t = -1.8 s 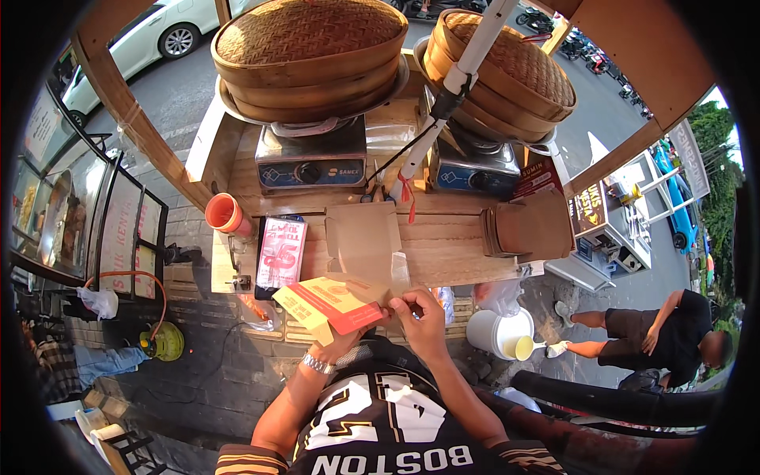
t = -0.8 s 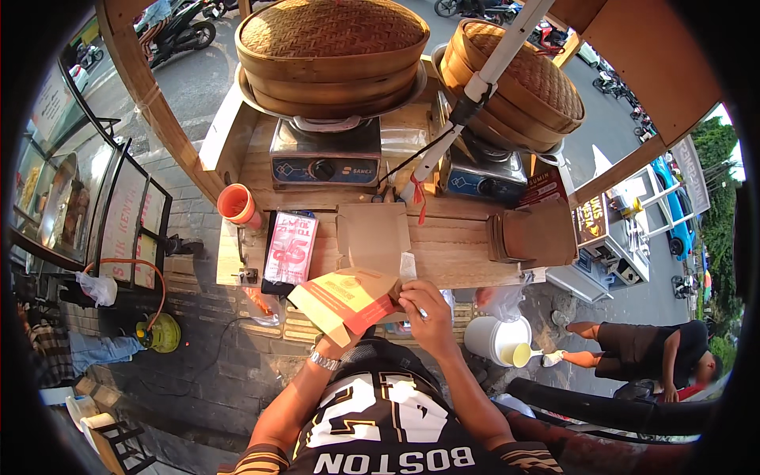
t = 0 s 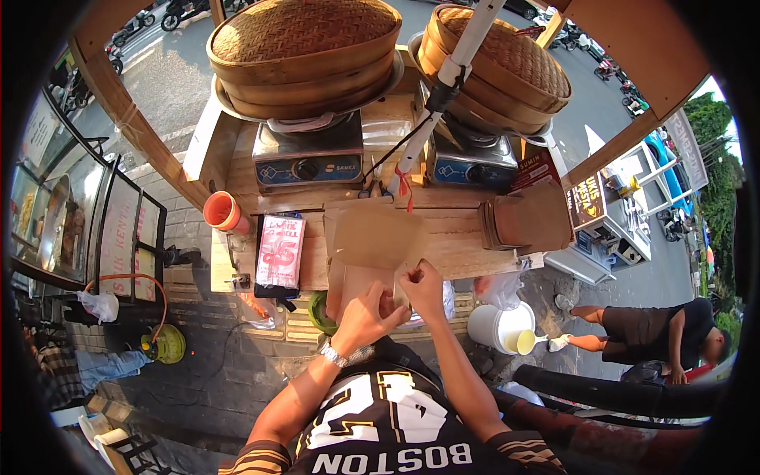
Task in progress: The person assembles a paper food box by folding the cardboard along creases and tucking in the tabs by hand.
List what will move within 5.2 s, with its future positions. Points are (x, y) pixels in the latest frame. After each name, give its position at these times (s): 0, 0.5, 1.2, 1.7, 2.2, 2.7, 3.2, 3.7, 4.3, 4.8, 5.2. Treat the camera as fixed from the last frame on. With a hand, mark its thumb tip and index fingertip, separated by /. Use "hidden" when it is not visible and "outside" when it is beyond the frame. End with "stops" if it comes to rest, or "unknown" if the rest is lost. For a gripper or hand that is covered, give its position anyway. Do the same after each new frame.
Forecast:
brown and red paper food box: (373, 264) (371, 249) (358, 267) (357, 267) (351, 272) (378, 277) (389, 269) (394, 273) (411, 288) (410, 277) (421, 280)
left hand: (397, 305)/(388, 295) (375, 302)/(374, 307) (384, 298)/(386, 303) (380, 294)/(385, 294) (385, 294)/(389, 296) (370, 287)/(367, 285) (339, 280)/(345, 278) (349, 283)/(347, 288) (356, 285)/(357, 288) (358, 291)/(362, 292) (365, 298)/(367, 298)
right hand: (402, 277)/(408, 278) (393, 291)/(398, 298) (391, 295)/(399, 302) (391, 294)/(398, 301) (388, 302)/(396, 300) (420, 294)/(425, 289) (420, 292)/(425, 293) (424, 290)/(429, 291) (365, 294)/(368, 289) (381, 289)/(386, 276) (384, 298)/(385, 290)

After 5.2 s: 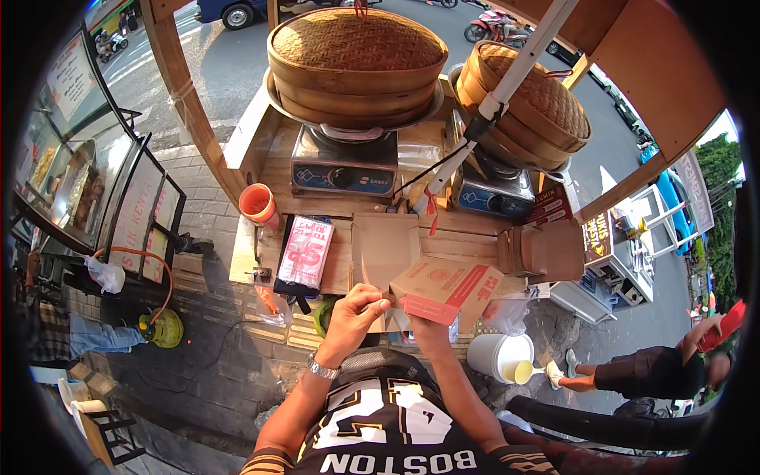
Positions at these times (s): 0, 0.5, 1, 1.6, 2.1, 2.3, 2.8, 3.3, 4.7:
brown and red paper food box: (439, 293) (433, 307) (428, 279) (439, 285) (445, 287) (447, 285) (445, 298) (449, 297) (452, 316)
left hand: (387, 304)/(387, 304) (381, 302)/(382, 301) (376, 289)/(381, 292) (385, 291)/(382, 289) (392, 304)/(393, 295) (389, 300)/(388, 294) (388, 299)/(387, 294) (387, 298)/(386, 293) (392, 309)/(392, 303)
right hand: (402, 307)/(404, 300) (386, 315)/(389, 305) (385, 275)/(387, 270) (391, 295)/(392, 286) (405, 302)/(403, 296) (407, 302)/(404, 293) (403, 306)/(401, 298) (413, 306)/(415, 292) (404, 319)/(411, 303)

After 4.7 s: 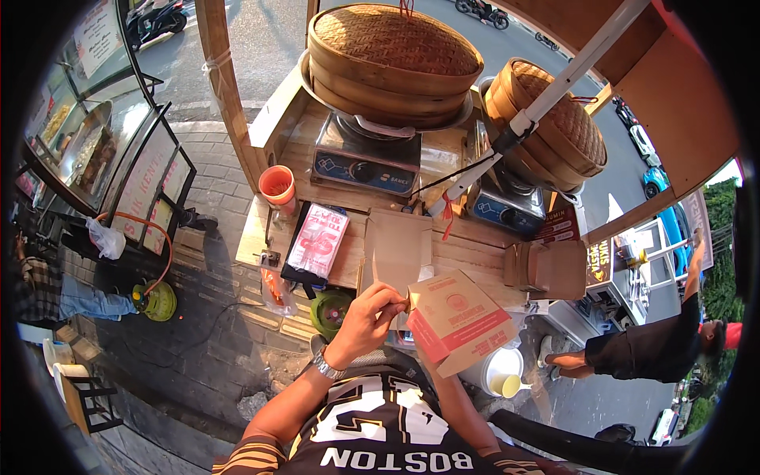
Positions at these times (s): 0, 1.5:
brown and red paper food box: (458, 321) (417, 315)
left hand: (401, 307)/(402, 301) (385, 315)/(382, 304)
right hand: (410, 318)/(418, 303) (385, 314)/(390, 302)

